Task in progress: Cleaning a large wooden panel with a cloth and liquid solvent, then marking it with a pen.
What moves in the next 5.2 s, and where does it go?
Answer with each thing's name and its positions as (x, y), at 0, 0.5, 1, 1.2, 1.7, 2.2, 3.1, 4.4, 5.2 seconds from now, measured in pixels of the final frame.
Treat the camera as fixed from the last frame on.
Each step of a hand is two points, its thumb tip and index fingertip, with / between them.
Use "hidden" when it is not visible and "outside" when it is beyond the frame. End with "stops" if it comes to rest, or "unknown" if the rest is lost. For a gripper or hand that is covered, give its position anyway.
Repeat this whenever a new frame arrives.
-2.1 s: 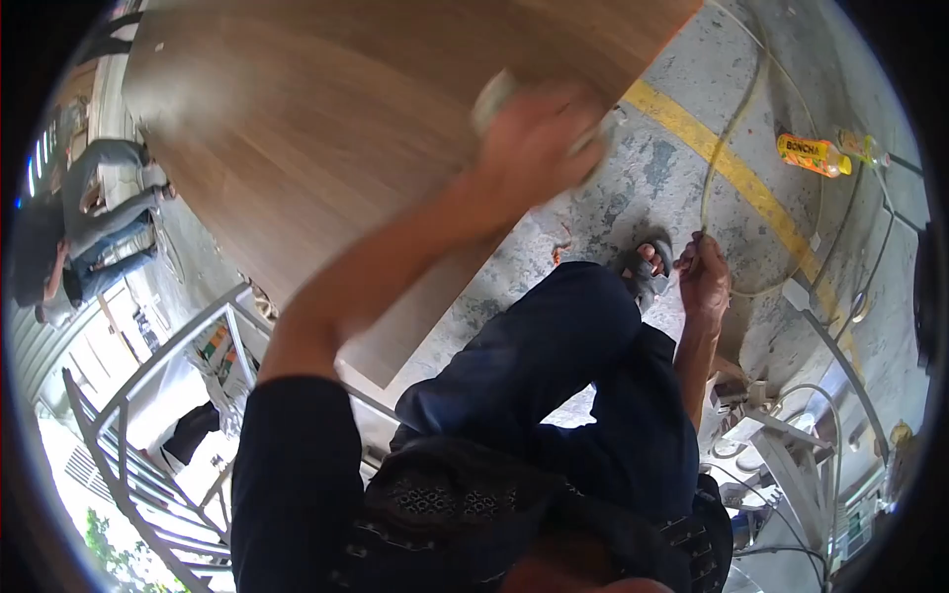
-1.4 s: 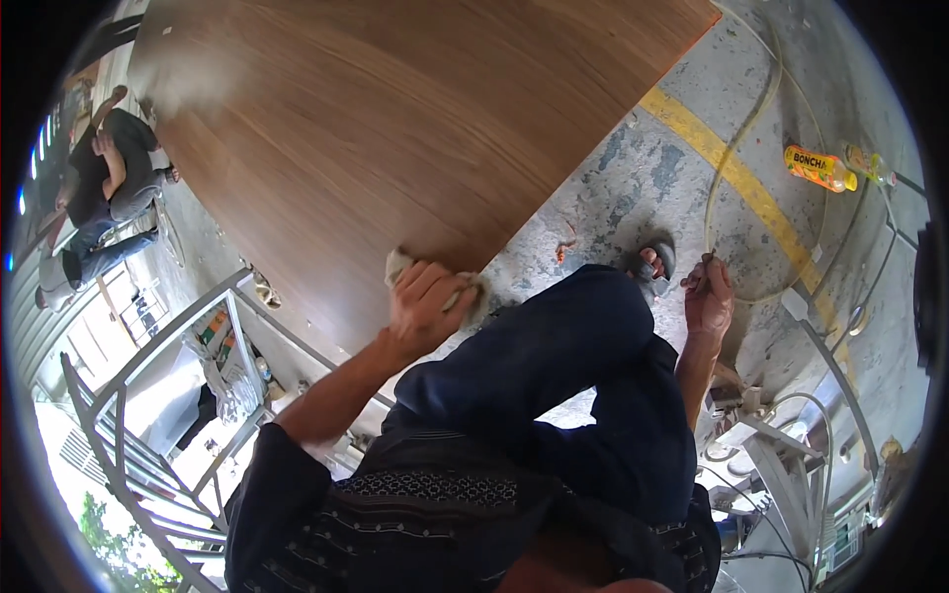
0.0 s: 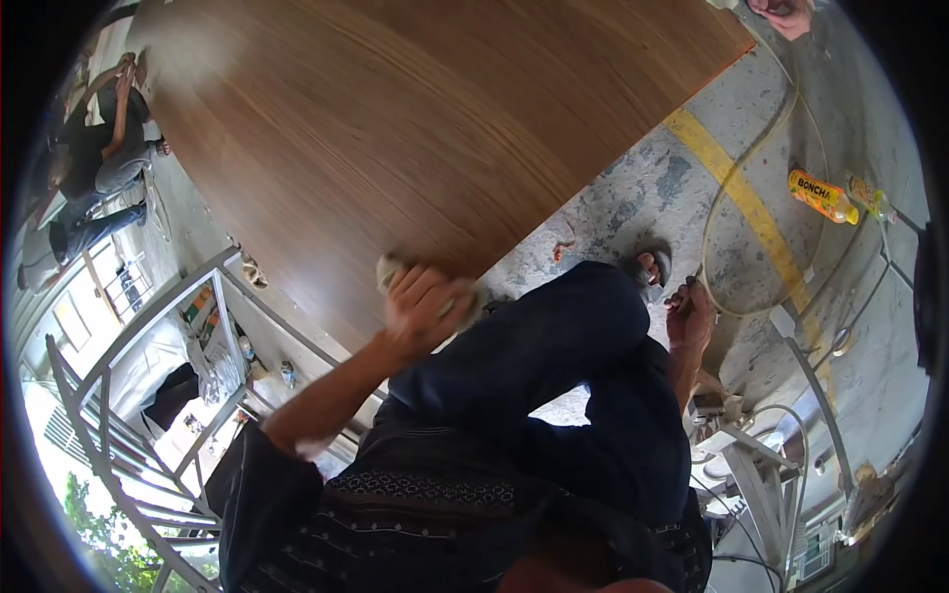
beige cleaning cloth: (423, 285) (434, 241) (480, 195) (538, 107) (573, 70) (635, 37) (652, 48) (658, 52) (649, 46)
small thin metal blade: (688, 291) (684, 291) (679, 292) (682, 291) (672, 283) (674, 274) (678, 277) (678, 273) (679, 266)
left hand: (465, 299)/(462, 284) (490, 264)/(488, 253) (513, 222)/(522, 205) (606, 146)/(605, 139) (633, 104)/(633, 97) (679, 57)/(676, 53) (699, 69)/(685, 66) (700, 72)/(695, 68) (698, 57)/(692, 52)
right hand: (697, 284)/(690, 277) (696, 287)/(689, 282) (693, 285)/(685, 280) (696, 284)/(688, 278) (688, 270)/(679, 265) (687, 262)/(678, 257) (687, 275)/(677, 270) (691, 265)/(682, 261) (692, 264)/(681, 258)

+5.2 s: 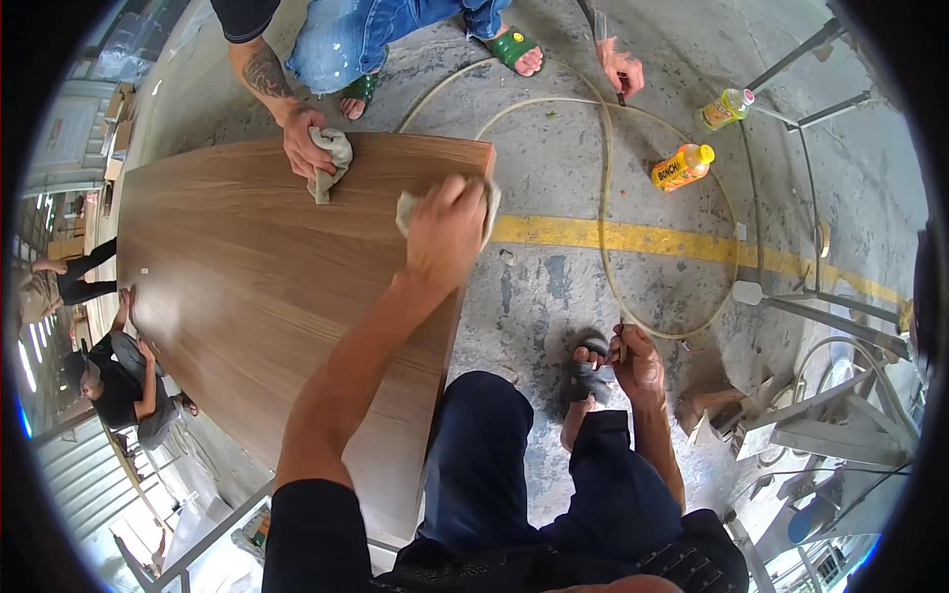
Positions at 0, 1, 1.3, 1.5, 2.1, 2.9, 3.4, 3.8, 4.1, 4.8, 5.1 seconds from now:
beige cleaning cloth: (448, 211) (445, 157) (456, 156) (363, 157) (431, 186) (470, 176) (423, 229) (438, 196) (443, 203) (406, 298) (538, 363)
orange Boncha bottle with yellow cap: (681, 168) (681, 168) (681, 168) (681, 168) (681, 168) (681, 168) (681, 168) (681, 168) (681, 168) (674, 150) (649, 186)
small thin metal blade: (621, 335) (628, 331) (628, 331) (625, 334) (655, 325) (701, 267) (794, 395) (759, 440) hidden hidden hidden
left hand: (485, 183)/(479, 184) (482, 135)/(472, 148) (500, 136)/(487, 147) (413, 128)/(405, 142) (458, 163)/(457, 157) (485, 148)/(473, 145) (422, 214)/(411, 205) (444, 196)/(430, 180) (482, 180)/(472, 177) (461, 263)/(463, 257) (529, 350)/(532, 347)
right hand: (631, 324)/(620, 327) (637, 319)/(626, 321) (635, 323)/(624, 326) (632, 325)/(623, 327) (664, 315)/(655, 319) (700, 262)/(694, 263) (792, 400)/(793, 395) (757, 449)/(760, 444) (776, 421)/(779, 414) (652, 151)/(680, 136) (637, 203)/(647, 167)

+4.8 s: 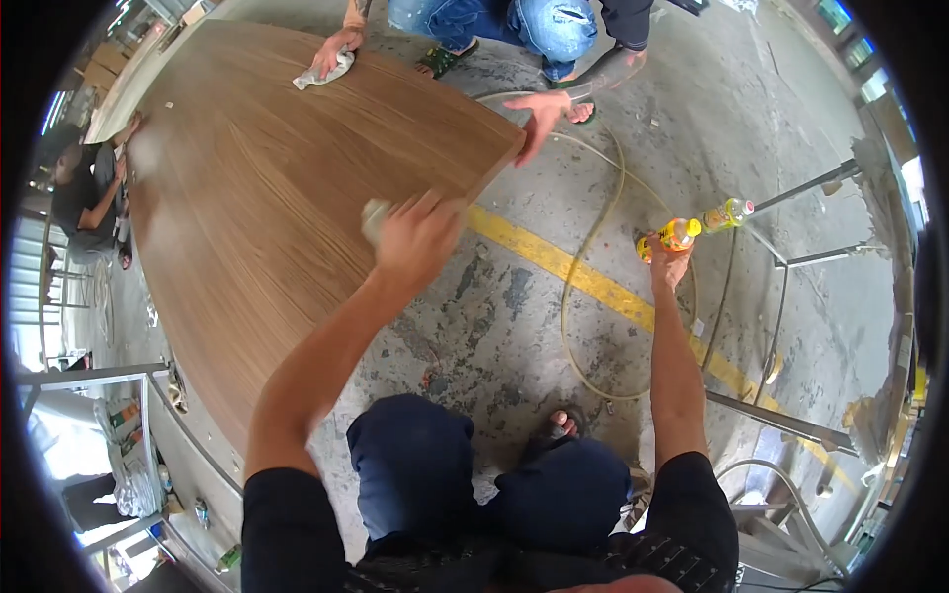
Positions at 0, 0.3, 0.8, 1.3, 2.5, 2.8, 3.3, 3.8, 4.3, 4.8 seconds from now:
beige cleaning cloth: (389, 221) (471, 347) (483, 341) (477, 348) (300, 362) (450, 154) (434, 158) (463, 135) (455, 149) (301, 363)
orange Boncha bottle with yellow cap: (669, 240) (634, 249) (547, 359) (538, 362) (676, 286) stops
left hand: (451, 217)/(456, 213) (469, 329)/(472, 330) (482, 317)/(498, 306) (464, 314)/(486, 317) (340, 360)/(337, 356) (498, 160)/(504, 149) (491, 156)/(495, 151) (515, 140)/(513, 141) (506, 147)/(511, 142) (342, 366)/(338, 359)
right hand: (649, 232)/(679, 233) (619, 259)/(640, 235) (549, 378)/(570, 339) (537, 377)/(563, 343) (677, 283)/(680, 275) (660, 279)/(683, 271) (653, 287)/(674, 276) (647, 317)/(677, 295) (601, 358)/(629, 328) (571, 371)/(585, 344)

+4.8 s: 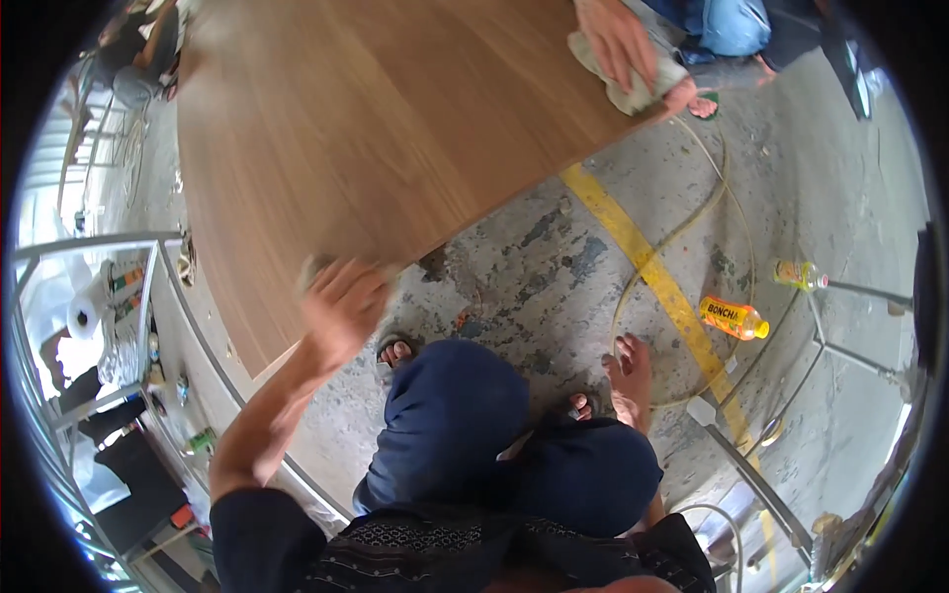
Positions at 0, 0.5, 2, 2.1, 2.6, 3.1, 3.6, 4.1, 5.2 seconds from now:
beige cleaning cloth: (338, 273) (340, 278) (443, 126) (518, 137) (528, 190) (541, 272) (564, 306) (575, 280) (552, 312)
dark purple pen-like tube with white tip: hidden hidden hidden hidden hidden (874, 458) (649, 280) (655, 268) (704, 158)
left hand: (384, 287)/(383, 279) (396, 289)/(398, 272) (461, 114)/(451, 115) (526, 116)/(518, 112) (667, 41)/(672, 21) (552, 238)/(582, 248) (599, 283)/(594, 281) (612, 250)/(599, 252) (601, 282)/(579, 286)
right hand: (606, 357)/(627, 335) (619, 351)/(629, 326) (668, 510)/(664, 506) (703, 549)/(698, 544) unknown

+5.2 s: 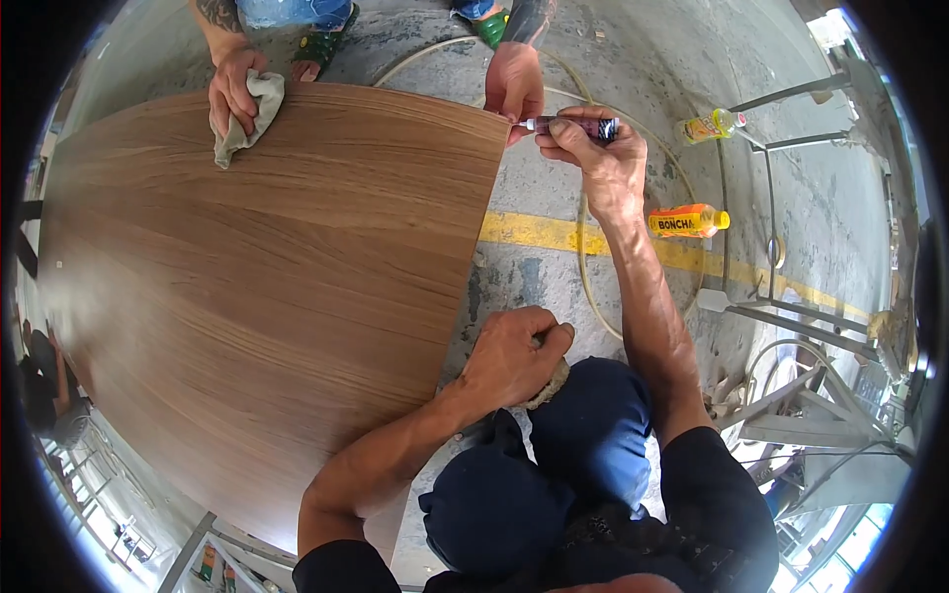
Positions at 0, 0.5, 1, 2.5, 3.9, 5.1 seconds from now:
dark purple pen-like tube with white tip: (571, 127) hidden hidden (568, 135) (556, 168) (539, 206)

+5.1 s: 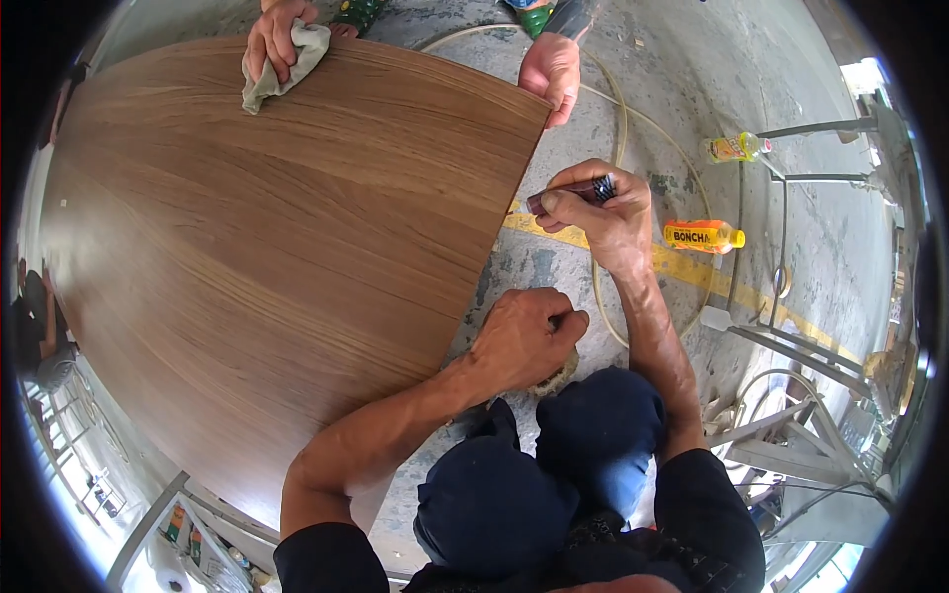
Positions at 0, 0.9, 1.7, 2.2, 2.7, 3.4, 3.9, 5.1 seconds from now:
dark purple pen-like tube with white tip: (569, 194) (603, 184) (612, 104) (601, 81) (580, 84) (556, 151) (517, 241) (604, 325)
left hand: (581, 316)/(560, 328) (579, 319)/(560, 324) (580, 322)/(562, 327) (583, 321)/(563, 327) (585, 320)/(564, 327) (588, 326)/(568, 331) (585, 338)/(571, 337) (577, 321)/(574, 314)
right hand: (555, 193)/(553, 185) (599, 176)/(603, 145) (605, 119)/(597, 112) (576, 108)/(577, 86) (567, 105)/(565, 88) (546, 170)/(545, 157) (522, 265)/(521, 247) (624, 331)/(611, 319)

